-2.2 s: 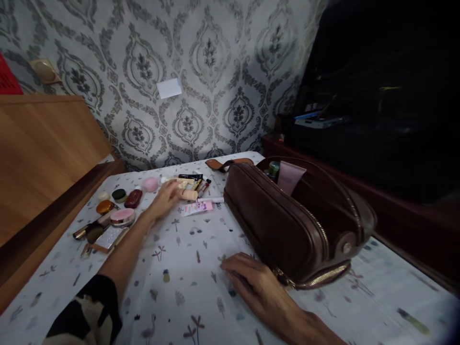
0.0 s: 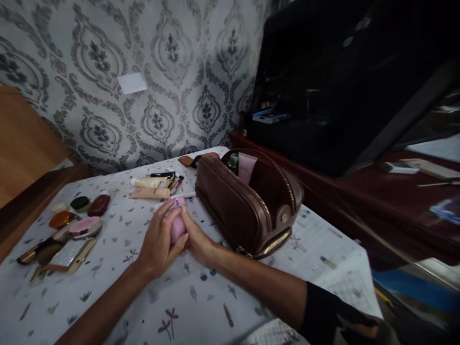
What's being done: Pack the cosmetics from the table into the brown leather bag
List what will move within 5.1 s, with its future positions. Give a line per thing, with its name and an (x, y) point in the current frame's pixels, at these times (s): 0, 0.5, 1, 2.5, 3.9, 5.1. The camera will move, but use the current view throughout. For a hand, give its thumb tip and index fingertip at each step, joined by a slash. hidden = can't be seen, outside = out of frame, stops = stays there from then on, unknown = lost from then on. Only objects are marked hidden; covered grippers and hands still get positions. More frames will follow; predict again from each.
round pink jar: (177, 227) (185, 220) (176, 217) (167, 215) (181, 225) (267, 192)
left hand: (184, 232)/(182, 210) (185, 224)/(192, 211) (170, 215)/(175, 203) (155, 201)/(167, 200) (182, 224)/(185, 210) (247, 215)/(245, 167)

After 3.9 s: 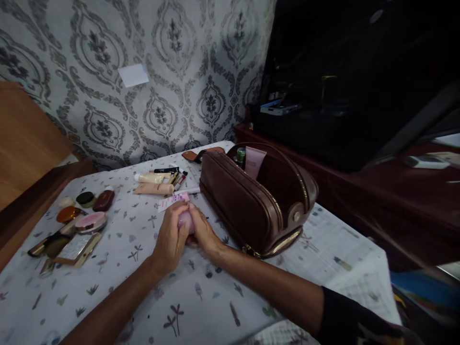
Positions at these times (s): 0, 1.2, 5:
round pink jar: (185, 222) (266, 192) hidden
left hand: (186, 221)/(189, 207) (260, 215)/(259, 159) (250, 212)/(267, 190)

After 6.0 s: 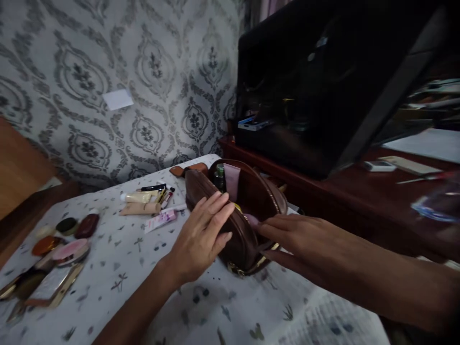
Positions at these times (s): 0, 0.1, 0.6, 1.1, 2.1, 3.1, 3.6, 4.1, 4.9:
black cosmetic tube with silver tip: (153, 188) (153, 188) (153, 188) (153, 188) (116, 194) (117, 199) (117, 202) (118, 205) (107, 224)
left hand: (227, 231)/(236, 204) (224, 229)/(231, 201) (154, 201)/(151, 191) (144, 195)/(146, 193) (119, 199)/(113, 196) (131, 193)/(126, 188) (118, 211)/(115, 206) (118, 213)/(113, 209) (105, 220)/(115, 216)

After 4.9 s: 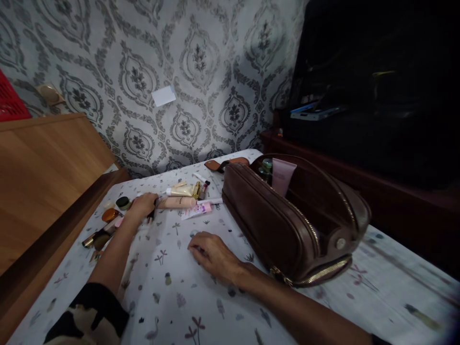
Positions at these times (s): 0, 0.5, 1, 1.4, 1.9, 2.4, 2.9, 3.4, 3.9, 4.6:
black cosmetic tube with silver tip: (153, 207) (155, 207) (167, 216) (169, 234) (180, 236) (189, 236) (186, 253) (192, 239) (188, 247) (183, 240)
left hand: (151, 203)/(158, 201) (154, 210)/(152, 203) (163, 222)/(166, 216) (165, 240)/(166, 237) (190, 233)/(181, 228) (173, 227)/(166, 211) (175, 257)/(188, 243) (188, 246)/(190, 240) (194, 253)/(191, 258) (185, 245)/(189, 248)
right hand: (192, 250)/(188, 256) (192, 249)/(191, 257) (191, 250)/(191, 257) (192, 249)/(190, 256) (189, 238)/(187, 242) (197, 244)/(193, 239) (197, 236)/(200, 247) (202, 219)/(207, 240) (197, 226)/(202, 239) (195, 223)/(198, 224)

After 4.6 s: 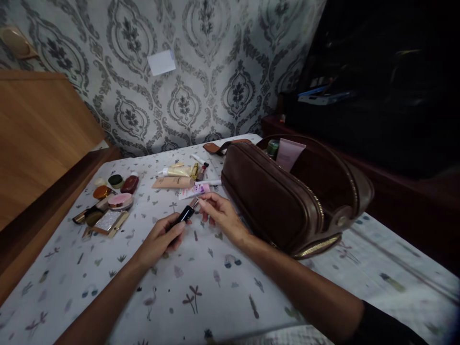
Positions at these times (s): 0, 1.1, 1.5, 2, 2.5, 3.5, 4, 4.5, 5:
left hand: (186, 222)/(188, 225) (186, 222)/(186, 215) stops
right hand: (197, 200)/(198, 203) (199, 201)/(196, 201) (198, 200)/(200, 202) (203, 192)/(205, 209) (199, 202)/(198, 200) (201, 197)/(198, 201) (198, 199)/(199, 203) (196, 201)/(200, 208) (195, 202)/(204, 213)

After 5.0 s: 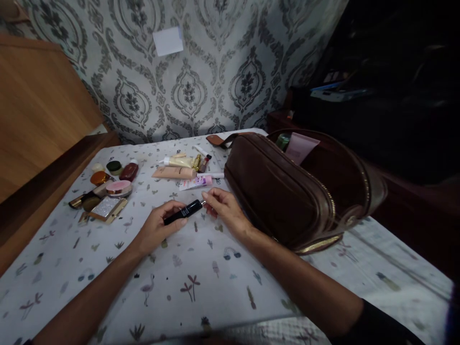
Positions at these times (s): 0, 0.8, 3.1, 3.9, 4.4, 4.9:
black cosmetic tube with silver tip: (184, 212) (201, 228) (344, 127) hidden hidden hidden
left hand: (188, 218)/(188, 209) (214, 238)/(209, 234) (327, 108)/(305, 113) (333, 143)/(321, 148) (315, 145)/(311, 149) (312, 150)/(307, 148)
right hand: (199, 192)/(206, 205) (220, 173)/(214, 187) (440, 146)/(418, 136) (401, 173)/(389, 166) (402, 174)/(390, 166) (406, 174)/(392, 167)

